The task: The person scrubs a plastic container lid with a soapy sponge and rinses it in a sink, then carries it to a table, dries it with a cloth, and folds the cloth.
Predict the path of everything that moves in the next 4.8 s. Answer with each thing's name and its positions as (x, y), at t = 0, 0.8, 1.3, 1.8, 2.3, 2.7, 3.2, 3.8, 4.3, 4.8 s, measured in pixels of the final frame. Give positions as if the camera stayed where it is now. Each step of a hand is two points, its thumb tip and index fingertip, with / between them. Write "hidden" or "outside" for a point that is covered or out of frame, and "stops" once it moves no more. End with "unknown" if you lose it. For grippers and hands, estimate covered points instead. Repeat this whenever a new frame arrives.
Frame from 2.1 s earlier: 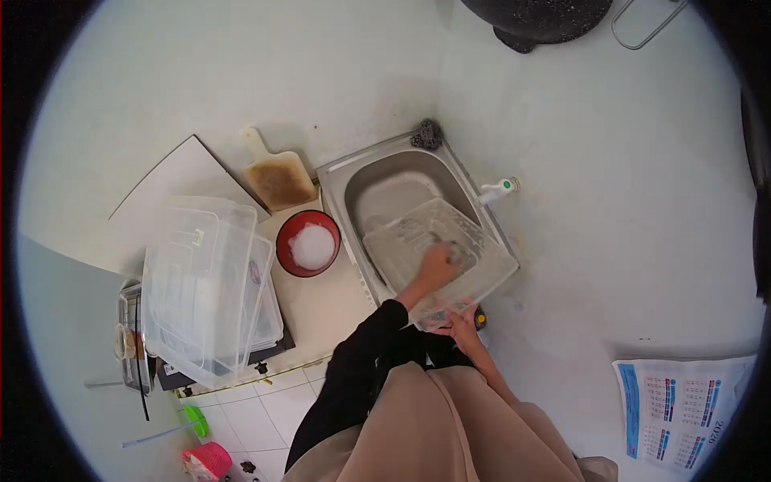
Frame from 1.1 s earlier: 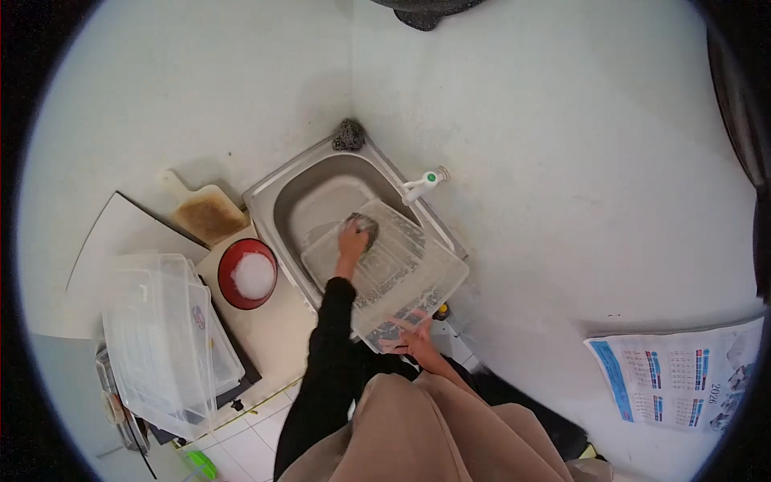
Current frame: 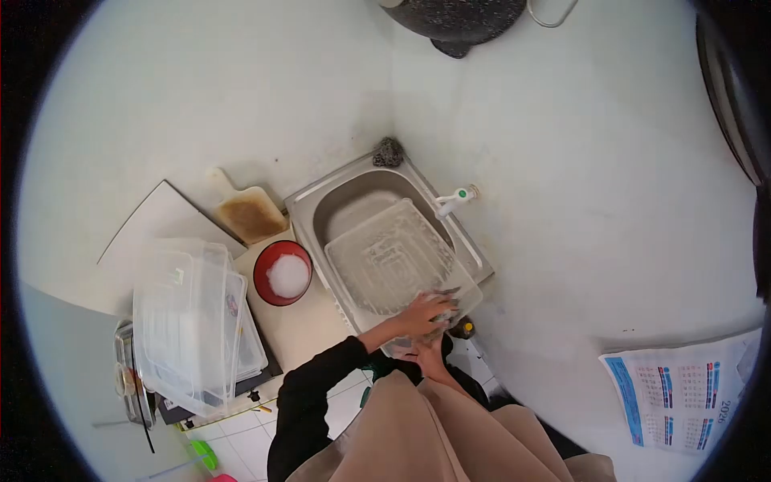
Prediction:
clear plastic container lid: (399, 271) (407, 275) (411, 276) (411, 283) (429, 293) (432, 289) (426, 272) (407, 233) (391, 208) (388, 195)
gray soapy sponge: (441, 308) (351, 275) (278, 273) stops
left hand: (445, 327)/(455, 308) (345, 285)/(341, 267) (393, 194)/(392, 179) (458, 207)/(458, 199) (370, 269)/(385, 249) (332, 310)/(339, 300) (368, 324)/(371, 320) (376, 329)/(377, 328) stops
right hand: (414, 341)/(428, 325) (424, 344)/(435, 322) (429, 337)/(437, 319) (427, 349)/(441, 311) (444, 370)/(463, 325) (444, 365)/(463, 319) (441, 348)/(457, 302) (426, 311)/(436, 270) (408, 280)/(413, 245) (395, 264)/(395, 238)

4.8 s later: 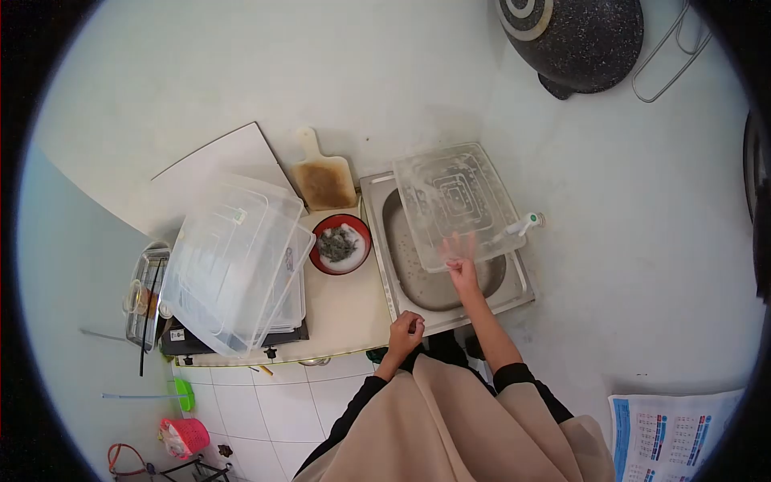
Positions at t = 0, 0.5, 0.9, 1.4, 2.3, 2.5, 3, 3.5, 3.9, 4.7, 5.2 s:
clear plastic container lid: (458, 202) hidden hidden hidden (448, 230) (450, 238) (471, 243) (468, 212) (440, 194) (438, 240) (438, 245)
left hand: (420, 319)/(419, 321) (421, 320)/(420, 320) (420, 319)/(420, 321) (421, 320)/(420, 320) (421, 320)/(420, 320) (421, 319)/(420, 320) (421, 320)/(420, 320) (422, 320)/(420, 320) (422, 319)/(421, 320) (407, 308)/(411, 306) (353, 252)/(358, 246)

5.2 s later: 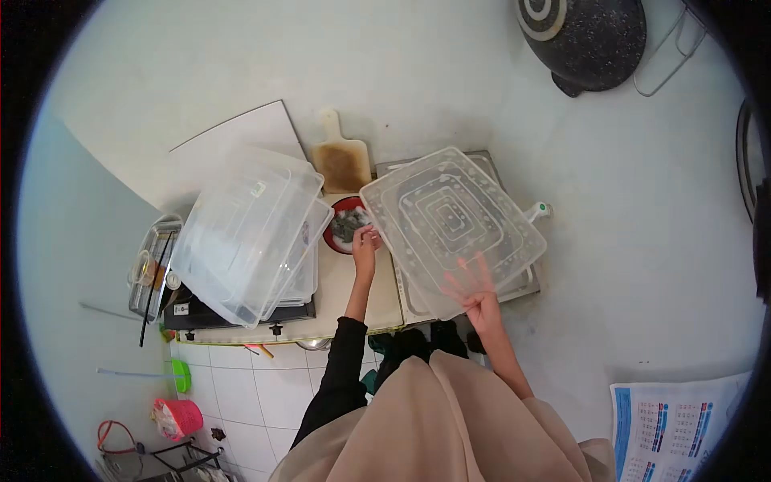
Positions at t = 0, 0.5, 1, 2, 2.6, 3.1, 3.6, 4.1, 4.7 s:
clear plastic container lid: (452, 227) (443, 231) (396, 246) (474, 261) (462, 240) (463, 232) (468, 230) (468, 232) (474, 227)
left hand: (368, 231)/(372, 226) (372, 253)/(370, 247) (357, 238)/(372, 225) (431, 294)/(432, 274) (437, 274)/(423, 248) (441, 269)/(424, 247) (445, 262)/(428, 240) (443, 262)/(428, 241) (507, 213)/(508, 220)
right hand: (469, 304)/(478, 254) (456, 312)/(475, 264) (461, 303)/(429, 281) (510, 314)/(491, 295) (502, 287)/(490, 267) (509, 202)/(502, 213) (507, 203)/(500, 204) (510, 236)/(507, 237) (510, 273)/(519, 260)

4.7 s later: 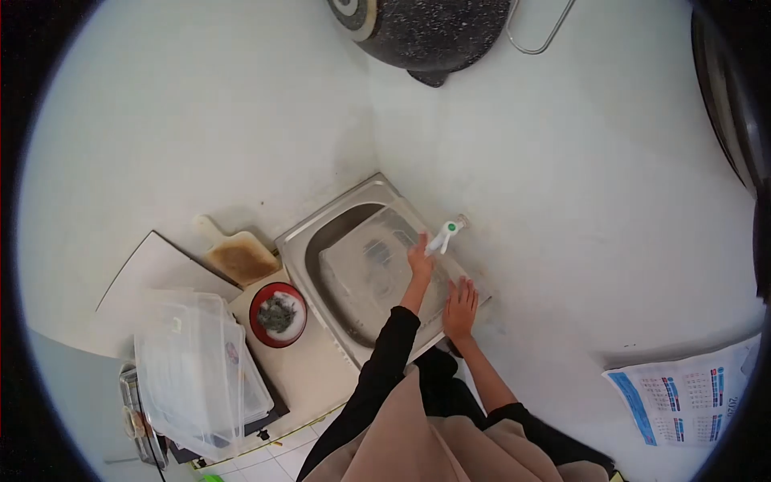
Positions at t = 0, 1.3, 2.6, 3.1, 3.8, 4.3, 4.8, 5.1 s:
clear plastic container lid: (392, 269) (400, 269) (398, 272) (398, 271) (396, 279) (393, 279) (377, 260) (361, 257)
left hand: (422, 235)/(426, 240) (407, 232)/(416, 236) (433, 245)/(436, 238) (428, 251)/(427, 238) (371, 310)/(372, 306) (357, 310)/(364, 306) (342, 306)/(346, 304) (326, 303)/(334, 304)
right hand: (450, 298)/(453, 281) (451, 299)/(455, 280) (451, 301)/(455, 280) (451, 300)/(455, 281) (454, 301)/(456, 284) (457, 293)/(462, 279) (443, 287)/(443, 274) (435, 282)/(436, 270)

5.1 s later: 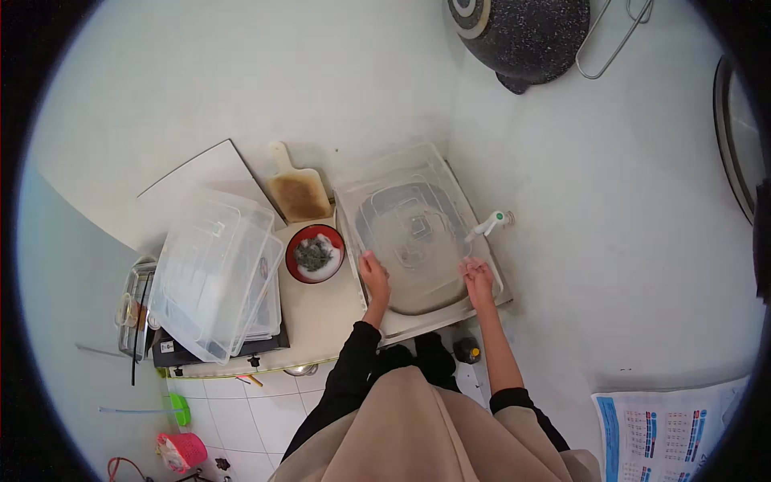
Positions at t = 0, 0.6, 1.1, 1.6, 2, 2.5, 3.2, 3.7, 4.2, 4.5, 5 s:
clear plastic container lid: (412, 223) (378, 200) (371, 209) (415, 235) (439, 254) (450, 251) (441, 219) (436, 212) (436, 221) (438, 222) (413, 235)
left hand: (367, 253)/(374, 257) (342, 237)/(347, 243) (340, 248)/(347, 251) (371, 258)/(379, 264) (391, 267)/(396, 274) (380, 270)/(392, 276) (404, 279)/(411, 276) (398, 277)/(401, 280) (395, 279)/(398, 280) (396, 276)/(402, 274) (382, 249)/(386, 234)
right hand: (469, 267)/(472, 257) (477, 219)/(468, 223) (462, 222)/(460, 225) (474, 261)/(474, 253) (477, 290)/(480, 270) (481, 294)/(488, 271) (477, 268)/(488, 246) (474, 261)/(485, 240) (476, 266)/(485, 244) (478, 266)/(486, 244) (461, 275)/(468, 257)

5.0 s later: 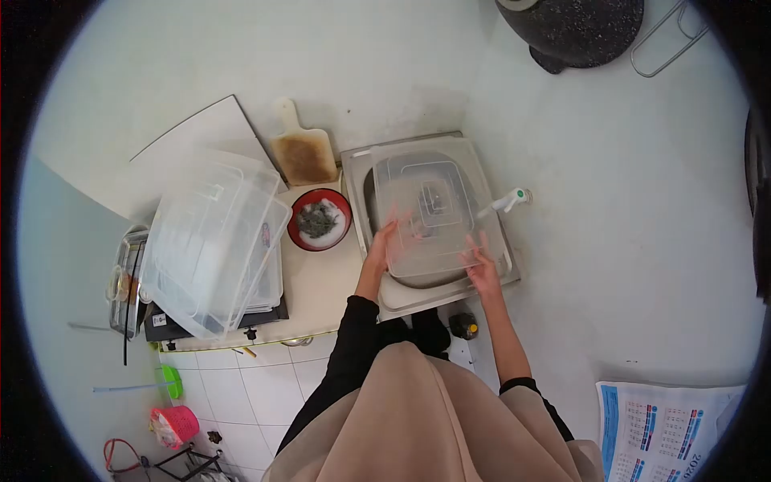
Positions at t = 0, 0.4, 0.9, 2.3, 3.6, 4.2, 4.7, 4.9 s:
clear plastic container lid: (428, 205) (405, 202) (423, 168) (407, 235) (404, 217) (395, 164) (361, 256) (350, 343)
white tap handle with green cap: (517, 196) (517, 196) (517, 196) (517, 196) (517, 196) (517, 194) (518, 217) (518, 217)
left hand: (395, 218)/(398, 202) (384, 213)/(376, 184) (420, 232)/(420, 195) (358, 269)/(367, 257) (376, 252)/(381, 243) (360, 245)/(361, 228) (345, 358)/(343, 321) (335, 428)/(331, 392)
right hand: (474, 251)/(480, 232) (461, 249)/(456, 244) (491, 201)/(486, 204) (461, 212)/(458, 216) (499, 194)/(495, 195) (498, 192)/(497, 189) (499, 259)/(486, 237) (489, 322)/(475, 293)

